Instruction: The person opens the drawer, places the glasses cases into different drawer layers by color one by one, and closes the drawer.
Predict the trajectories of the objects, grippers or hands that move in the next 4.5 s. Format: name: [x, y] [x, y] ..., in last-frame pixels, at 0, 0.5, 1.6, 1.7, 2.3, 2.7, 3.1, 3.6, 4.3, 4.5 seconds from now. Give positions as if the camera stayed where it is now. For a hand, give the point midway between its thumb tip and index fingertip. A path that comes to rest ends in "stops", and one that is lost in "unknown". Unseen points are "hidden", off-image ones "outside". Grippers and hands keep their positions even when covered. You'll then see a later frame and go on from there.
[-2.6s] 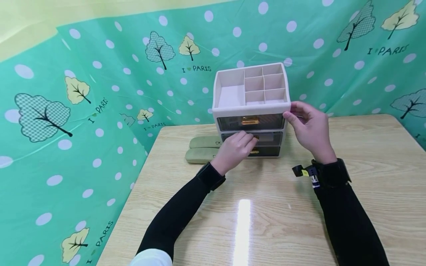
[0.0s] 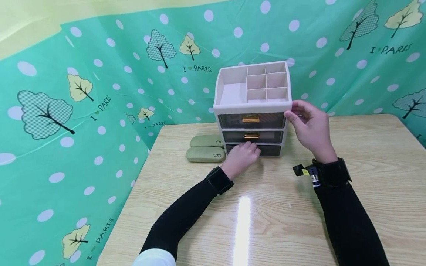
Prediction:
smoky translucent drawer with gold handle: [261, 151] [259, 153] [254, 160] [254, 161] [254, 163] stops
left hand: [252, 150] [252, 153] [252, 170] [252, 170] [252, 176] [252, 179] [251, 179] [256, 184] [224, 157] [212, 150]

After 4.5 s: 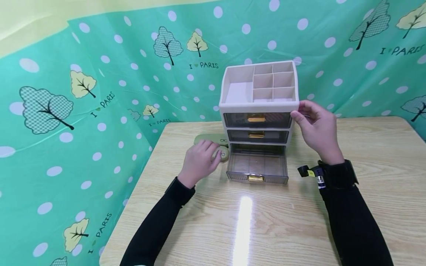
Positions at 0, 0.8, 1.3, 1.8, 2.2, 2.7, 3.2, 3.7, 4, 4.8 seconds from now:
olive green glasses case: [218, 154] [211, 154] [210, 155] [210, 157] [210, 159] [210, 155] [222, 148] [242, 143] [254, 143] [271, 150]
left hand: [217, 149] [209, 153] [207, 156] [207, 159] [207, 162] [205, 158] [212, 153] [228, 151] [239, 151] [258, 157]

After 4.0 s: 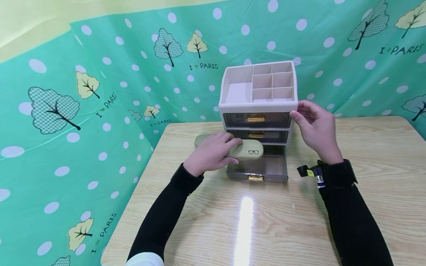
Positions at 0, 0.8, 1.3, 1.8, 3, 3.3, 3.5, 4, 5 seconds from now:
olive green glasses case: [242, 149] [260, 155] [260, 160] [260, 164] [260, 166] [260, 165] [260, 164] [259, 160] [259, 153]
left hand: [238, 153] [257, 159] [256, 164] [256, 168] [252, 170] [252, 171] [253, 170] [253, 164] [250, 157]

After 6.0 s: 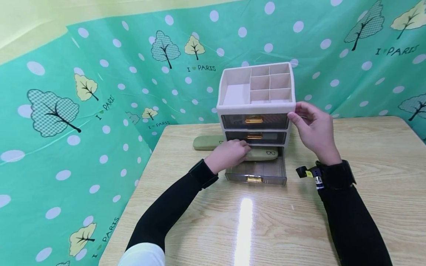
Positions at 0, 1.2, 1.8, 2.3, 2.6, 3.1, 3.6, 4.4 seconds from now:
left hand: [246, 155] [209, 142] [210, 142] [209, 143] [209, 142] [205, 142] [197, 141] [211, 148]

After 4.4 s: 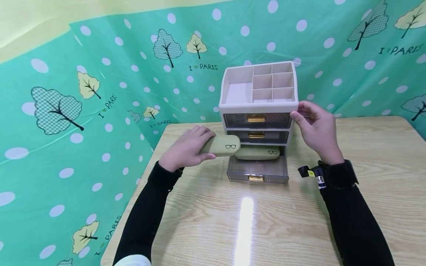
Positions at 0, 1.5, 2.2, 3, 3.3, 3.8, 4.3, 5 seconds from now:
olive green glasses case: [219, 145] [265, 159] [266, 164] [262, 165] [261, 165] [261, 166] [256, 160] [256, 160]
left hand: [213, 146] [256, 160] [256, 168] [251, 170] [252, 170] [256, 170] [260, 175] [260, 181]

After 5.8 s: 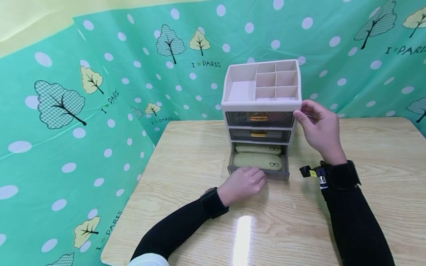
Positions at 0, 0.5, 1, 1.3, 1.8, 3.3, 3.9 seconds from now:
smoky translucent drawer with gold handle: [258, 165] [259, 161] [258, 161] [258, 161] [258, 161] [260, 157] [262, 154]
left hand: [261, 177] [260, 170] [261, 169] [261, 170] [261, 170] [261, 161] [262, 157]

